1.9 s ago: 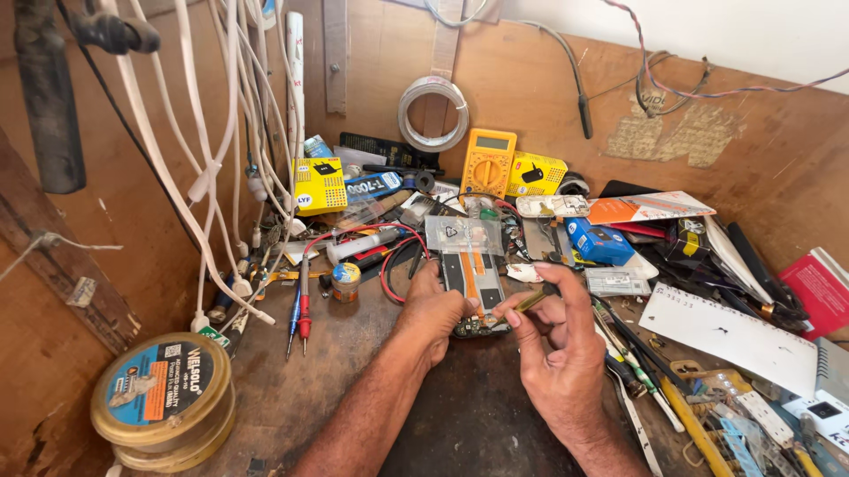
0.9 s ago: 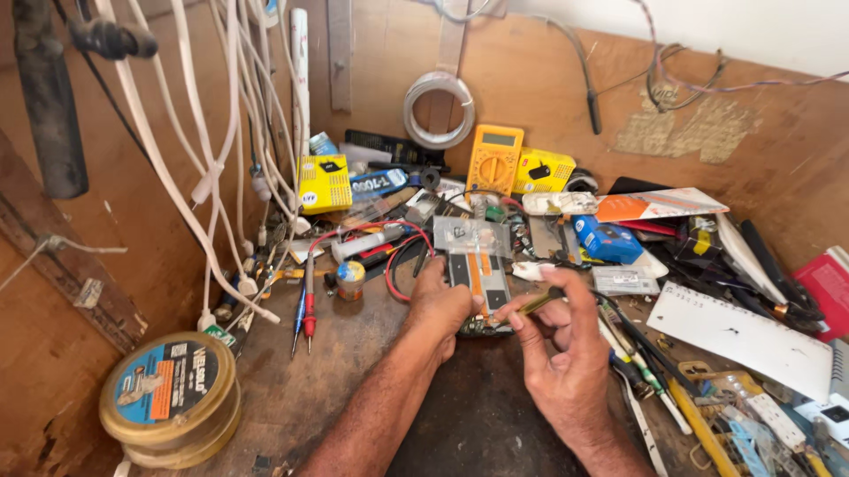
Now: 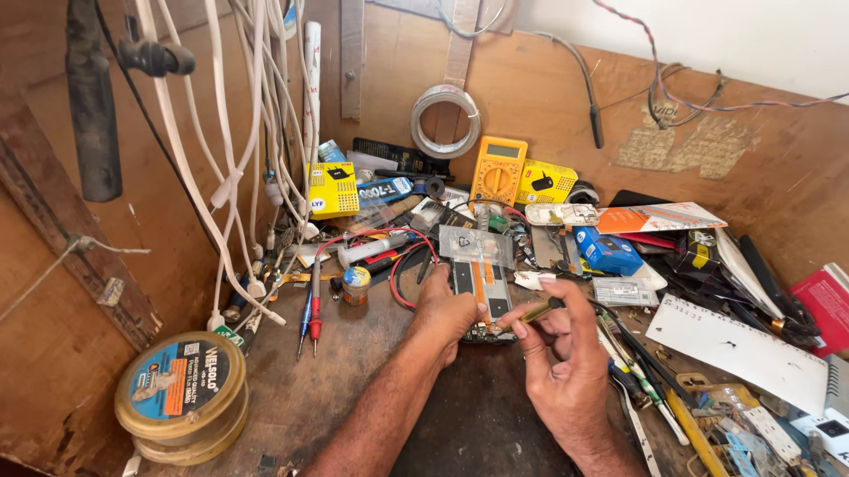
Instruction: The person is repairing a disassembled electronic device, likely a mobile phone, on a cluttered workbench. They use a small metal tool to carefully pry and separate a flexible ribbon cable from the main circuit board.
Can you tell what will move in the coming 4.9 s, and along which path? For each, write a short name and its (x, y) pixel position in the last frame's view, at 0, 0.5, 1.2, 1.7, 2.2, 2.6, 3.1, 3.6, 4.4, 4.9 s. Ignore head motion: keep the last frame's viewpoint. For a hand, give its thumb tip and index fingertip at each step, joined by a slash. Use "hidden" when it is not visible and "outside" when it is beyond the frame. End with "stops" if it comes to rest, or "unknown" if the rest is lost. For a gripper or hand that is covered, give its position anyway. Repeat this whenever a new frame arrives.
opened smartphone with orange ribbon cables: (479, 284) (479, 284) (470, 282) (470, 276) (467, 274) (468, 272) (473, 269) stops
gold metal tweezers: (532, 313) (534, 309) (568, 301) (557, 303) (535, 306) (533, 307) (542, 311) (515, 308) (514, 315) hidden
left hand: (480, 306)/(467, 269) (479, 306)/(471, 273) (478, 301)/(481, 273) (485, 311)/(489, 279) (484, 312)/(486, 280) (481, 311)/(484, 279) (484, 313)/(484, 273) (484, 306)/(479, 268) stops
right hand: (517, 326)/(547, 279) (517, 320)/(553, 273) (561, 297)/(617, 256) (550, 304)/(600, 262) (535, 309)/(579, 264) (532, 310)/(574, 266) (528, 310)/(559, 305) (515, 313)/(533, 317) (519, 313)/(542, 319) (536, 320)/(536, 309)

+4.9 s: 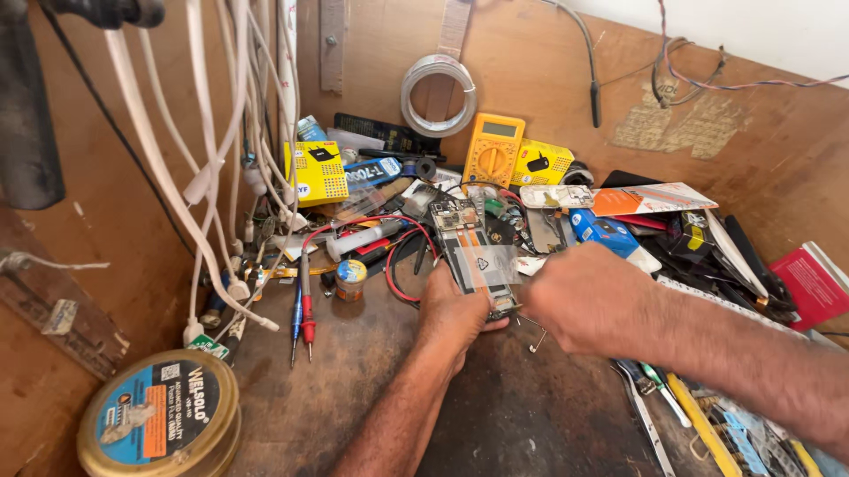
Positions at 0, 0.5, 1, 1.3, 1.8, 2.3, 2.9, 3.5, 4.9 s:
gold metal tweezers: hidden hidden hidden hidden (557, 280) (558, 299) (554, 305) (564, 304) (515, 299)
left hand: (490, 300)/(482, 260) (489, 300)/(484, 265) (490, 297)/(487, 262) (491, 299)/(481, 265) (489, 299)/(486, 258) (492, 297)/(491, 255) (492, 300)/(488, 258) (485, 300)/(485, 259) (469, 285)/(486, 263)
right hand: (550, 318)/(548, 306) (536, 317)/(551, 317) (548, 318)/(539, 307) (547, 317)/(542, 309) (574, 300)/(564, 296) (565, 321)/(560, 307) (558, 324)/(556, 310) (563, 321)/(562, 314) (507, 318)/(515, 312)

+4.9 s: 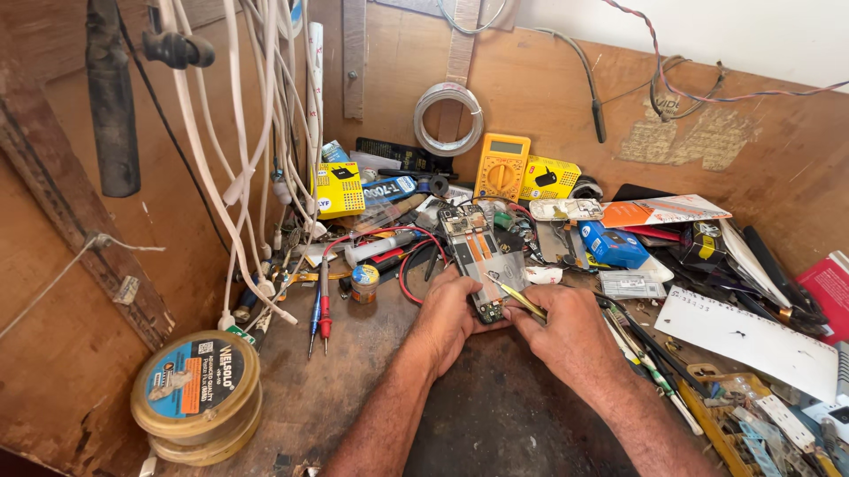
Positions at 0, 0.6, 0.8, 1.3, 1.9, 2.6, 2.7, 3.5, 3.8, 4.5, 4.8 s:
gold metal tweezers: (517, 297) (506, 304) (505, 304) (540, 297) (519, 294) (497, 299) (498, 299) (531, 297) (523, 295) (499, 298) (493, 299)

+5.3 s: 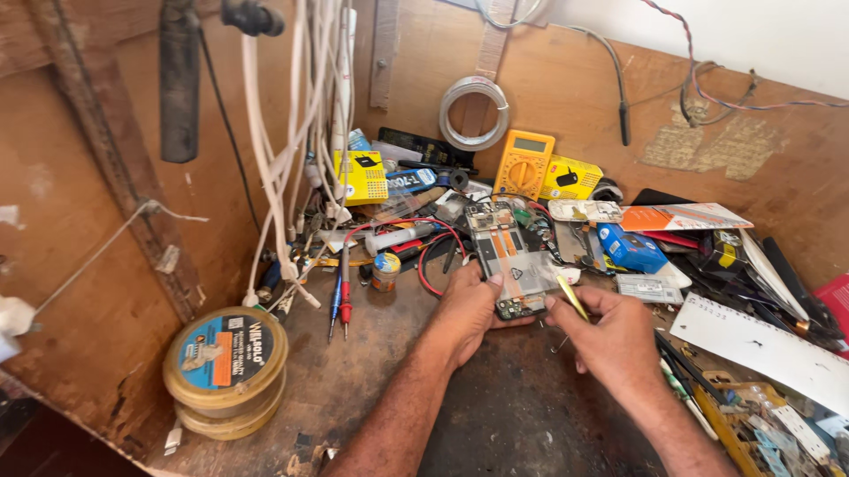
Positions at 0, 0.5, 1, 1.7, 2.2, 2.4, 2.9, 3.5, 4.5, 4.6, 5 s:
opened smartphone with orange ribbon cables: (507, 258) (512, 256) (515, 257) (513, 258) (512, 260) (513, 261) (510, 262) (497, 257) (528, 283) (524, 274) (552, 295)
gold metal tweezers: (569, 293) (565, 294) (557, 293) (553, 289) (553, 289) (553, 289) (550, 290) (587, 291) (623, 288) (622, 287) (642, 292)
left hand: (501, 272)/(517, 265) (502, 272)/(519, 264) (504, 275)/(516, 262) (505, 275)/(517, 261) (504, 277)/(514, 264) (505, 276)/(516, 264) (504, 276)/(514, 263) (494, 271)/(509, 255) (518, 252)/(533, 249) (507, 253)/(515, 244) (460, 217)/(550, 259)
right hand: (552, 304)/(550, 306) (546, 307)/(542, 304) (539, 306)/(538, 314) (536, 305)/(538, 315) (536, 307)/(536, 316) (536, 306)/(536, 316) (533, 306)/(534, 316) (564, 293)/(556, 300) (600, 291)/(585, 281) (604, 290)/(585, 283) (612, 297)/(606, 280)

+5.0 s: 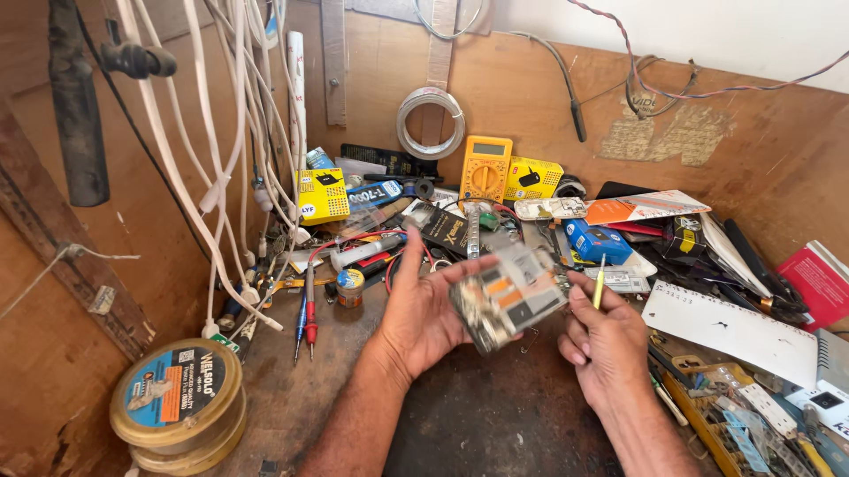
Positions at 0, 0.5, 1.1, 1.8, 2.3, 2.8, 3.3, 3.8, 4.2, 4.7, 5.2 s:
opened smartphone with orange ribbon cables: (509, 297) (486, 333) (489, 336) (486, 341) stops
gold metal tweezers: (600, 285) (565, 283) (540, 270) (534, 274) (527, 273) (537, 275) (536, 274) (547, 271) stops
left hand: (408, 229)/(502, 262) (487, 296)/(493, 281) (488, 297)/(491, 287) (485, 299)/(489, 290) (488, 301)/(489, 294) (488, 300)/(490, 293) (490, 301)/(491, 296) (488, 299)/(491, 290) stops
right hand: (571, 293)/(565, 276) (543, 283)/(536, 279) (521, 277)/(518, 274) (515, 282)/(515, 278) (514, 280)/(513, 284) (515, 280)/(514, 275) (517, 278)/(514, 280) (524, 279)/(517, 282) stops

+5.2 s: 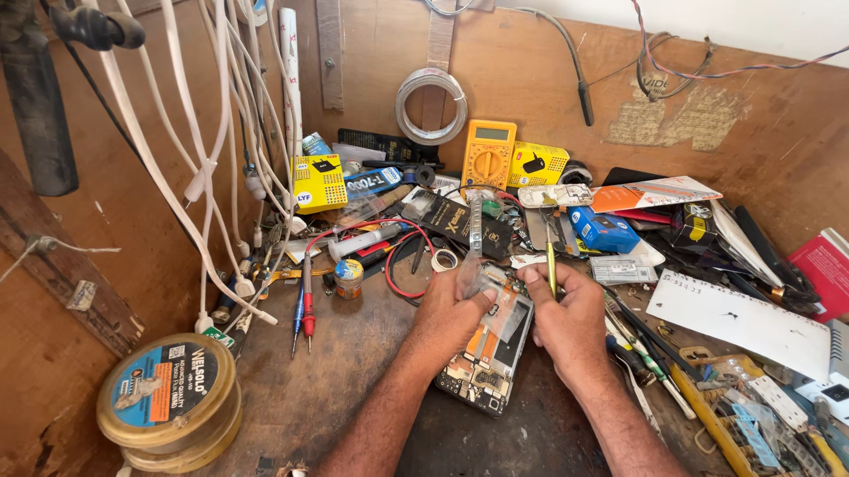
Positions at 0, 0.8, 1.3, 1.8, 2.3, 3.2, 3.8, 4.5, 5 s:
gold metal tweezers: (550, 266) (546, 272) (584, 259) (546, 263) (558, 311) (544, 300) (543, 308) (539, 289) (546, 306)
left hand: (493, 293)/(494, 282) (491, 295)/(493, 284) (491, 291)/(489, 267) (485, 286)/(495, 265) (482, 285)/(492, 266) (480, 284)/(485, 268) stops
right hand: (528, 273)/(520, 276) (524, 274)/(519, 277) (562, 260)/(549, 262) (554, 269)/(547, 268) (544, 303)/(553, 292) (529, 301)/(537, 293) (532, 304)/(536, 287) (531, 295)/(535, 286) (529, 298)/(535, 287)

